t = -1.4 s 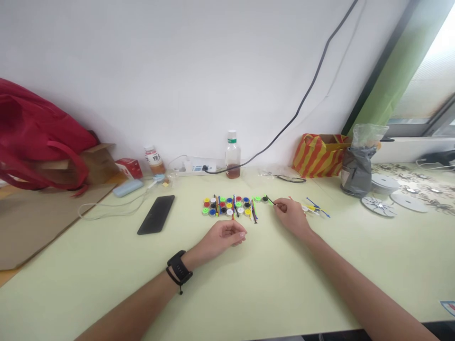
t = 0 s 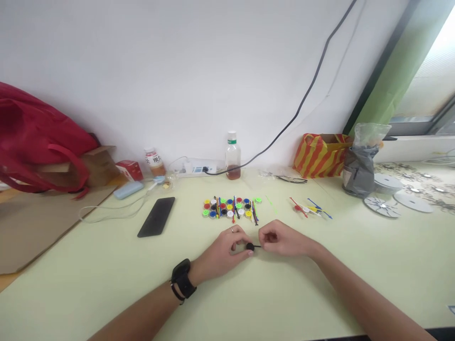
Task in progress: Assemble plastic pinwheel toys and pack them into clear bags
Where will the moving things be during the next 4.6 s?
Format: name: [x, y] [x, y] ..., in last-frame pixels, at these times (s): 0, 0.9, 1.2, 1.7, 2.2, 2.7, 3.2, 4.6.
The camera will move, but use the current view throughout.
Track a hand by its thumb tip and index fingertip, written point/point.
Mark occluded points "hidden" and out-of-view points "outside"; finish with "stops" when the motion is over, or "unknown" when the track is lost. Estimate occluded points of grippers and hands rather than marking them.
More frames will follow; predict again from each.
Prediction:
black plastic pointer stick: [259, 246] [243, 220] [240, 223] [238, 227] [242, 228] [247, 226] [245, 224] [281, 202]
black round plastic base: [250, 247] [243, 224] [243, 225] [242, 224] [245, 227] [245, 225] [244, 221] [283, 205]
left hand: [254, 255]/[254, 248] [249, 232]/[249, 218] [247, 227]/[249, 220] [247, 227]/[249, 219] [247, 231]/[248, 227] [244, 224]/[245, 217] [242, 222]/[241, 216] [247, 229]/[247, 230]
right hand: [267, 248]/[270, 252] [248, 214]/[248, 221] [249, 218]/[249, 224] [250, 223]/[248, 226] [250, 226]/[248, 224] [254, 216]/[250, 207] [252, 220]/[265, 235] [289, 206]/[288, 210]

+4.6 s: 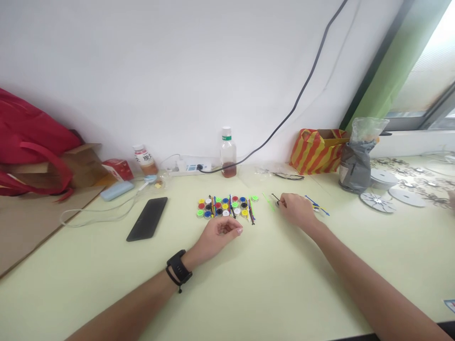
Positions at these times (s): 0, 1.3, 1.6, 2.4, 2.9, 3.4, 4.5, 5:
black plastic pointer stick: [278, 200] hidden hidden hidden hidden hidden [287, 202] [287, 202]
green plastic pointer stick: [270, 201] hidden hidden [271, 201] [270, 202] [268, 203] [268, 230] [252, 238]
green round plastic base: [255, 199] [255, 199] [255, 199] [255, 199] [255, 199] [255, 199] [263, 230] [247, 243]
left hand: [243, 231]/[242, 232] [244, 233]/[242, 235] [244, 233]/[242, 236] [244, 234]/[243, 237] [244, 235]/[243, 238] [245, 235]/[244, 238] [248, 244]/[247, 233] [250, 250]/[250, 241]
right hand: [286, 204]/[285, 209] [276, 206]/[274, 209] [274, 203]/[272, 205] [268, 202]/[265, 202] [268, 203]/[265, 205] [267, 204]/[263, 205] [277, 232]/[281, 233] [262, 237]/[256, 239]

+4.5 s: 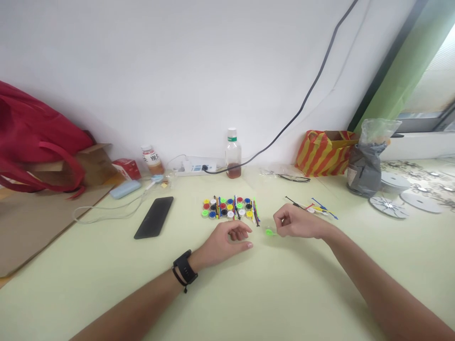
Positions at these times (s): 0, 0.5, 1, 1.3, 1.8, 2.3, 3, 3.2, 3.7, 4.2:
green plastic pointer stick: [274, 232] [258, 240] [253, 222] [250, 230] [241, 228] [245, 231] [246, 236] [247, 232] [246, 230] [251, 234]
green round plastic base: [269, 232] [252, 244] [243, 228] [245, 226] [244, 227] [244, 230] [248, 230] stops
left hand: [254, 245]/[252, 235] [256, 252]/[255, 243] [250, 235]/[249, 225] [247, 247]/[251, 223] [250, 235]/[252, 225] [250, 236]/[252, 229] [247, 231]/[248, 228] [245, 230]/[246, 222] [245, 231]/[243, 224] [248, 238]/[245, 228]
right hand: [283, 234]/[287, 235] [267, 238]/[262, 240] [255, 225]/[255, 228] [254, 228]/[252, 231] [251, 229]/[251, 229] [251, 233]/[252, 231] [255, 223]/[250, 218] [258, 221]/[251, 208] [253, 225]/[268, 238] [249, 228]/[250, 229]

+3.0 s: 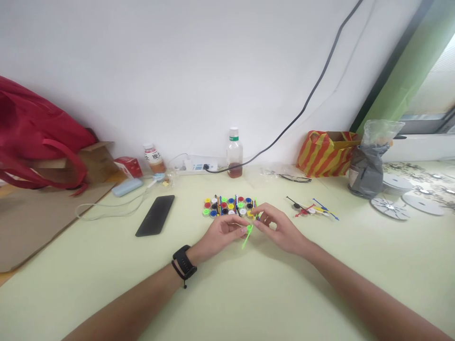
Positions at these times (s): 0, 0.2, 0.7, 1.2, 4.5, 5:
green plastic pointer stick: [248, 234] [249, 230] [248, 229] [253, 233] [285, 205] [285, 205]
green round plastic base: [250, 228] [249, 224] [248, 224] [249, 227] [284, 208] [284, 208]
left hand: [248, 230]/[250, 227] [247, 229]/[247, 221] [246, 230]/[245, 222] [250, 236]/[247, 227] outside/[369, 337] outside/[368, 337]
right hand: [256, 222]/[252, 217] [259, 220]/[252, 207] [254, 224]/[269, 237] [251, 227]/[251, 228] unknown

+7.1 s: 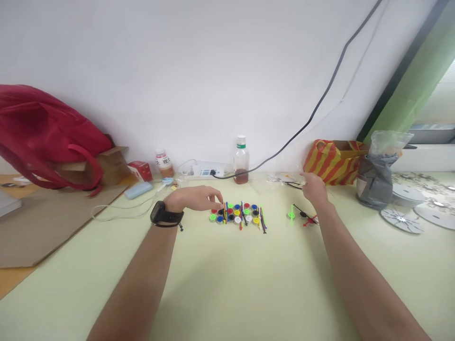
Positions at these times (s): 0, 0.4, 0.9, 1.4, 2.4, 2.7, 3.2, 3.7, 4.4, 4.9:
small clear plastic bag: [295, 176] [311, 170] [263, 177] [250, 193] [244, 182] [248, 183] stops
left hand: [226, 208]/[223, 205] [226, 204]/[225, 199] [250, 189]/[250, 166] [245, 200]/[241, 199] [230, 181]/[226, 179] [236, 183]/[238, 178] [235, 181]/[242, 174] [234, 180]/[236, 176] [235, 180]/[237, 174] [235, 178]/[236, 178]
right hand: [307, 184]/[302, 173] [322, 171]/[322, 164] [276, 180]/[269, 171] [262, 189]/[259, 185] [262, 192]/[256, 177] [261, 181]/[267, 169] [258, 173]/[262, 175] [262, 179]/[266, 169] [264, 173]/[264, 174] [262, 179]/[262, 170]

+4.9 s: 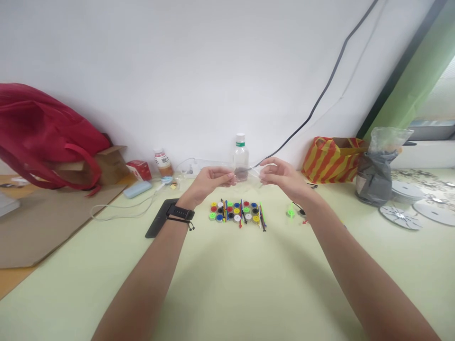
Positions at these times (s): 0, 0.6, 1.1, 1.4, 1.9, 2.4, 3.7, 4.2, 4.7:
green plastic pointer stick: [291, 211] [291, 211] [291, 211] [291, 211] [291, 211] [291, 211] [292, 217] [284, 196] [268, 186]
green round plastic base: [291, 213] [291, 213] [291, 213] [291, 213] [291, 213] [291, 213] [292, 218] [281, 198] [264, 190]
small clear plastic bag: [247, 178] [245, 178] [244, 178] [245, 185] [252, 192] [233, 169] [238, 184] [239, 189] [242, 195]
left hand: [235, 176]/[235, 177] [234, 172]/[242, 168] [235, 176]/[243, 167] [233, 172]/[253, 175] [228, 167]/[259, 183] [221, 158]/[233, 159] [235, 198]/[236, 181] [238, 200]/[244, 186] [245, 207]/[254, 191]
right hand: [261, 178]/[262, 168] [259, 172]/[267, 175] [258, 176]/[260, 174] [264, 173]/[251, 178] [275, 182]/[244, 188] [276, 163]/[253, 171] [288, 219]/[290, 218] [291, 200]/[287, 199] [271, 185]/[268, 185]

